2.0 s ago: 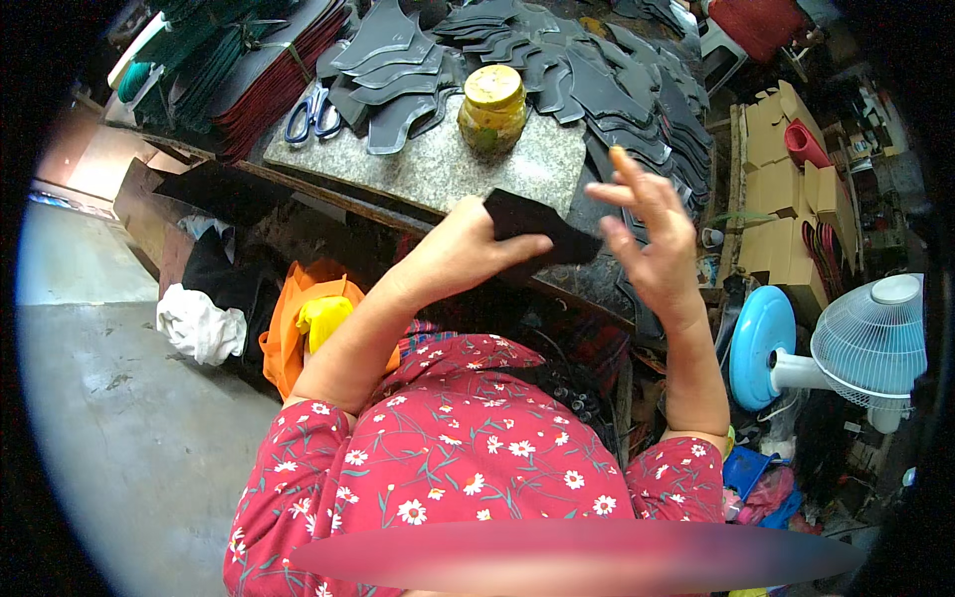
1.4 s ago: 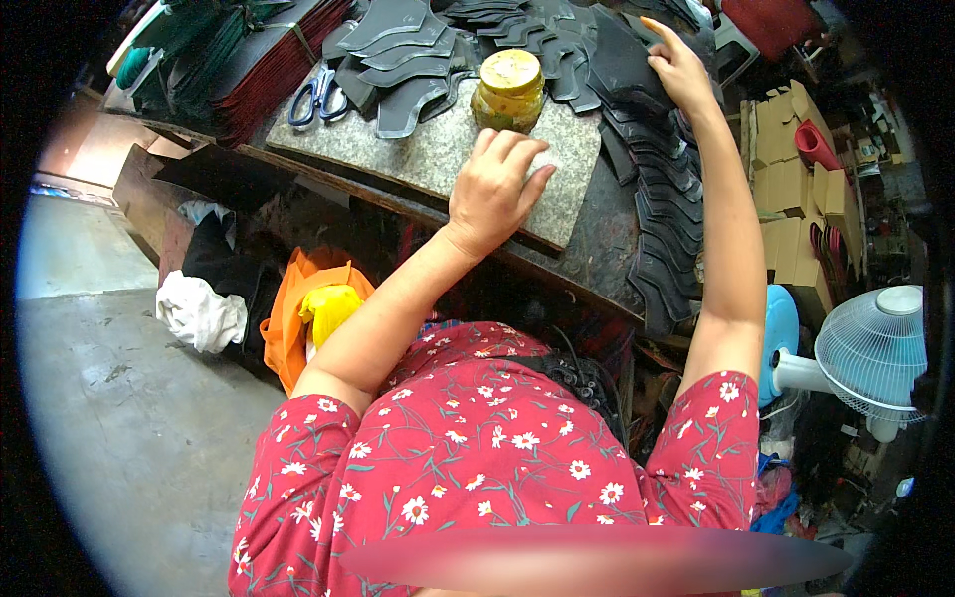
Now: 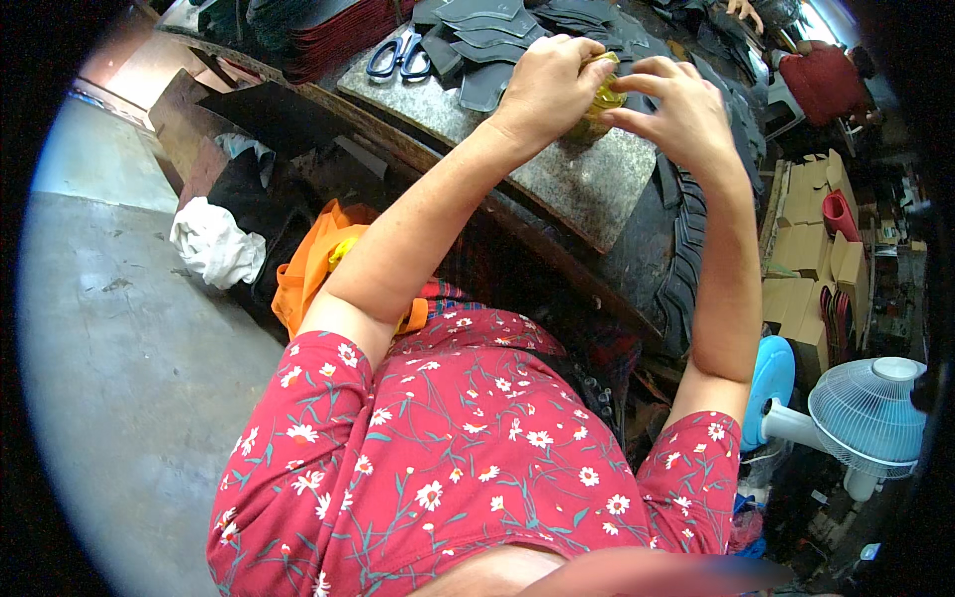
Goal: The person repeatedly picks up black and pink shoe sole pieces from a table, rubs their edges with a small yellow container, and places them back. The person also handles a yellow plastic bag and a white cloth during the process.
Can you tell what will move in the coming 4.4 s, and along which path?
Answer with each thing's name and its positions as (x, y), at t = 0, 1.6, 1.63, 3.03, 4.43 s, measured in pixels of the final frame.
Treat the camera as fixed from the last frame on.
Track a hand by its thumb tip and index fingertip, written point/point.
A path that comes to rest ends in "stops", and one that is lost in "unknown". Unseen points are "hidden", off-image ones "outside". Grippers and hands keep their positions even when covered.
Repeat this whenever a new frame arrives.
yellow jar lid: (601, 63) (591, 87) stops
yellow plastic bag: (345, 251) (345, 251) (345, 251) (350, 310) (365, 274)
left hand: (613, 63)/(604, 56) (392, 326)/(393, 324) (385, 304)/(392, 303) (364, 316)/(368, 308) (233, 343)/(239, 319)
right hand: (605, 119)/(621, 83) (687, 202)/(715, 158) (687, 203)/(715, 158) (616, 226)/(659, 183) (621, 234)/(666, 195)

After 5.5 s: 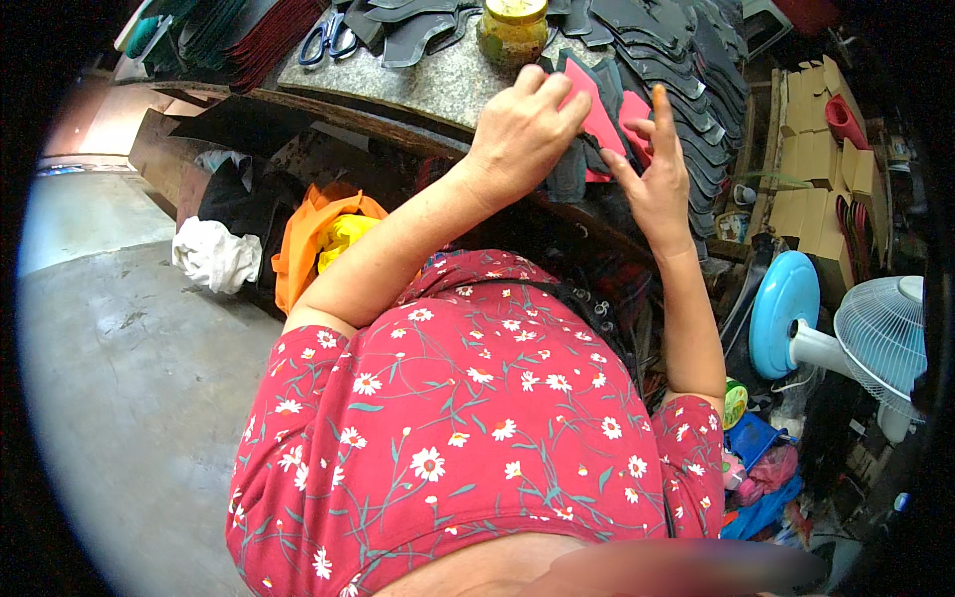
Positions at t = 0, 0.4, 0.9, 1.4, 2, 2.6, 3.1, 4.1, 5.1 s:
yellow jar lid: (516, 6) (516, 6) (516, 6) (516, 6) (516, 6) (516, 6) (516, 6) (516, 6) outside
black and pink shoe piece: (591, 107) (620, 87) (557, 103) (559, 95) (537, 72) (586, 126) (698, 11) outside hidden
black and pink shoe piece: (609, 87) (608, 109) stops
left hand: (576, 127)/(584, 92) (561, 152)/(556, 130) (568, 130)/(575, 144) (571, 134)/(580, 141) (552, 107)/(565, 112) (577, 161)/(576, 152) (561, 109)/(560, 83) (584, 121)/(573, 112) (572, 26)/outside
right hand: (606, 153)/(657, 89) (655, 127)/(700, 81) (619, 152)/(629, 93) (624, 169)/(609, 117) (616, 200)/(595, 157) (623, 139)/(637, 68) (725, 19)/outside outside (634, 48)/(625, 13)

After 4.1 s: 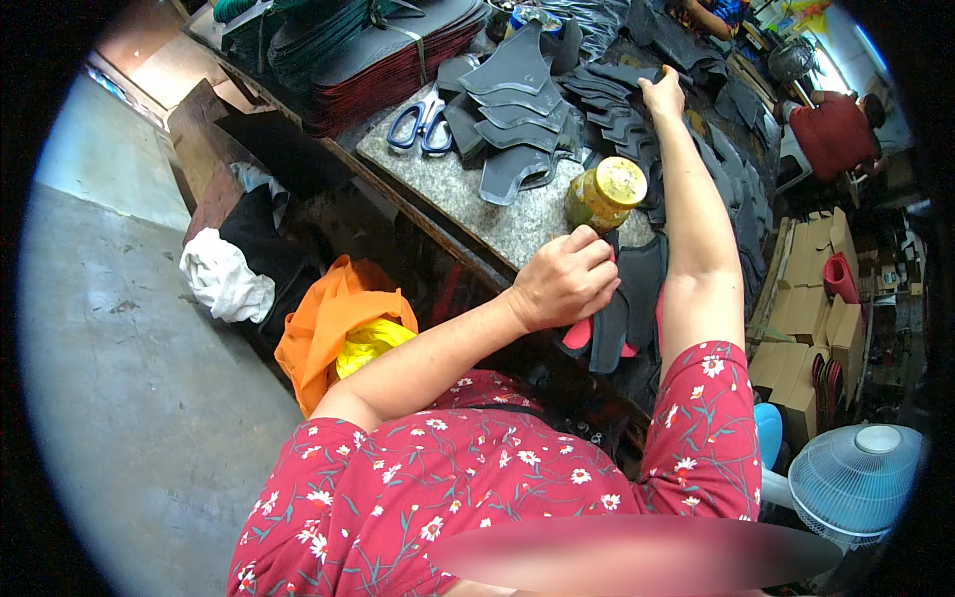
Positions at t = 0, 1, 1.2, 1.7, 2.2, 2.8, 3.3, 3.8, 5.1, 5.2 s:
yellow jar lid: (621, 181) (621, 174) (619, 166) (625, 178) (618, 152) (615, 166) (620, 173) (623, 186) stops
black and pink shoe piece: (642, 284) (642, 284) (642, 284) (642, 284) (642, 284) (642, 284) (625, 272) (716, 259) (593, 246) (594, 244)
left hand: (610, 282)/(604, 273) (627, 198)/(621, 152) (620, 179)/(614, 145) (632, 194)/(625, 154) (609, 143)/(612, 141) (618, 165)/(617, 131) (621, 169)/(616, 144) (642, 244)/(636, 186) (610, 261)/(618, 255) (609, 259)/(616, 252)
right hand: (639, 79)/(664, 67) (673, 236)/(676, 201) (636, 208)/(646, 182) (658, 210)/(676, 173) (595, 215)/(614, 177) (692, 282)/(713, 245) (617, 299)/(652, 235) (732, 286)/(782, 256) (643, 351)/(641, 320) (638, 350)/(636, 321)

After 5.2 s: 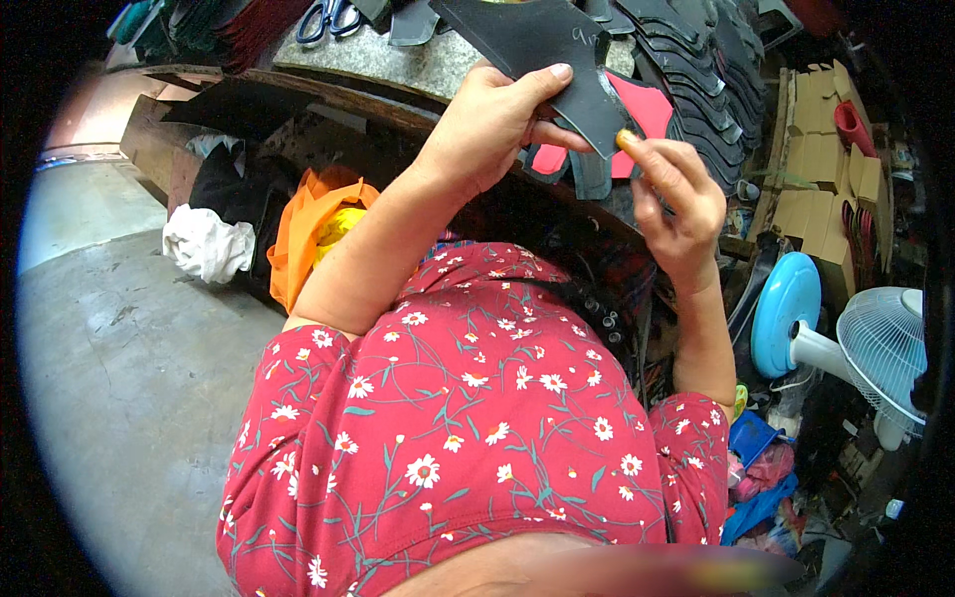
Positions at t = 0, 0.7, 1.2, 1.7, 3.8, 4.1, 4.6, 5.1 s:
black and pink shoe piece: (540, 52) (454, 53) outside (438, 16) stops
black and pink shoe piece: (591, 170) (591, 170) (591, 170) (598, 128) (560, 89) (563, 88) (714, 203) (704, 203)
left hand: (566, 66)/(578, 63) (454, 63)/(448, 27) outside (543, 89)/(529, 69) (573, 90)/(577, 91) (578, 107)/(577, 112) (602, 137)/(609, 124) outside
right hand: (638, 178)/(624, 137) (621, 167)/(653, 117) (636, 166)/(670, 121) (610, 166)/(653, 93) (598, 178)/(587, 131) (619, 211)/(597, 179) (723, 235)/(753, 191) (716, 235)/(749, 194)

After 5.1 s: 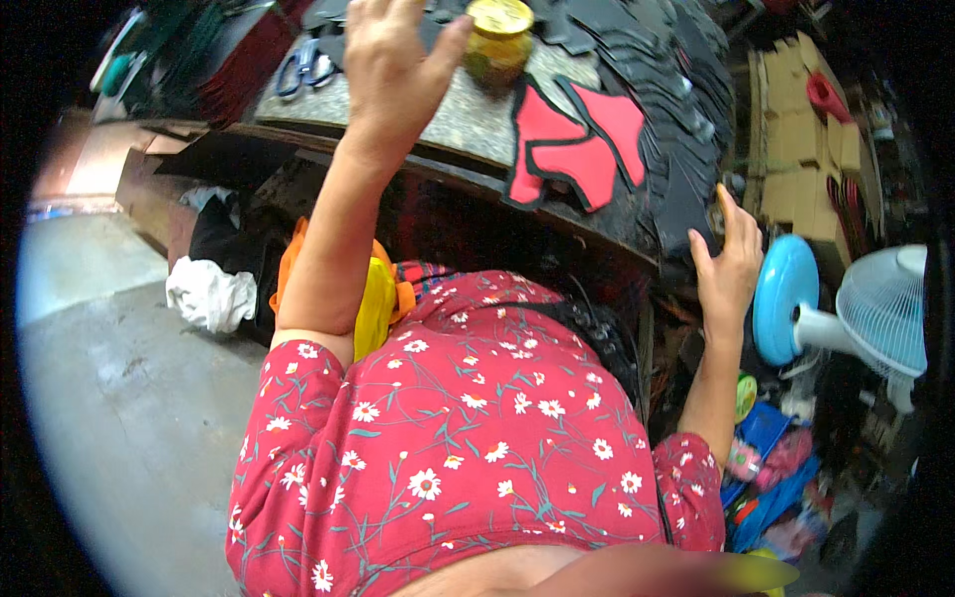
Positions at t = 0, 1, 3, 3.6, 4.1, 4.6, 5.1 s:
yellow jar lid: (500, 16) outside hidden hidden hidden hidden (516, 17)
black and pink shoe piece: (579, 167) (579, 167) (558, 151) (558, 140) (577, 173) (681, 192) (677, 187)
left hand: (459, 26)/outside outside (540, 145)/(541, 155) (544, 132)/(550, 149) (568, 174)/(564, 171) (532, 121)/(535, 108) (523, 31)/outside
right hand: (699, 231)/(723, 184) (532, 57)/(540, 11) (656, 166)/(639, 125) (623, 193)/(618, 147) (629, 219)/(622, 183) (704, 199)/(714, 151) (666, 130)/(667, 76)

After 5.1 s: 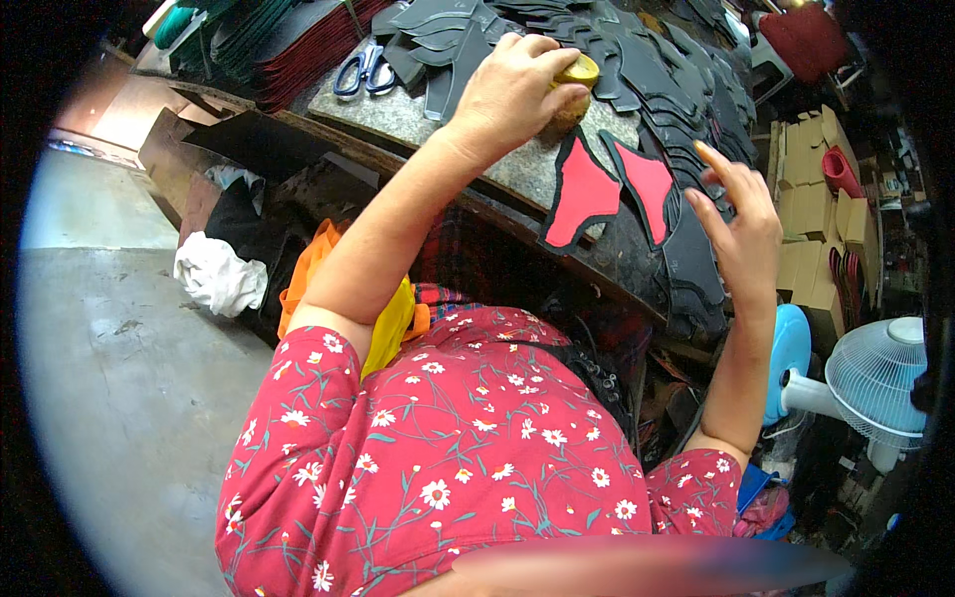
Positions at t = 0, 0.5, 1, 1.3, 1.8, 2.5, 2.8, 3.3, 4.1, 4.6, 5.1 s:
yellow jar lid: (576, 69) (567, 45) (580, 68) (570, 73) (570, 73) hidden hidden hidden hidden hidden (572, 65)
black and pink shoe piece: (582, 191) (582, 191) (582, 191) (585, 192) (604, 184) (570, 200) (559, 180) (565, 171) (570, 173) (701, 226) (692, 233)
left hand: (580, 84)/(573, 47) (554, 40)/(552, 34) (570, 78)/(564, 46) (572, 181)/(568, 163) (596, 187)/(611, 223) (564, 195)/(565, 185) (552, 173)/(556, 170) (557, 162)/(559, 166) (572, 181)/(571, 180) (572, 174)/(575, 155) (579, 84)/(566, 46)
right hand: (692, 196)/(701, 147) (555, 110)/(571, 75) (678, 170)/(686, 127) (612, 214)/(641, 148) (599, 239)/(667, 159) (650, 223)/(671, 165) (650, 233)/(645, 191) (628, 251)/(641, 195) (610, 266)/(599, 234) (720, 242)/(735, 198) (683, 169)/(689, 125)

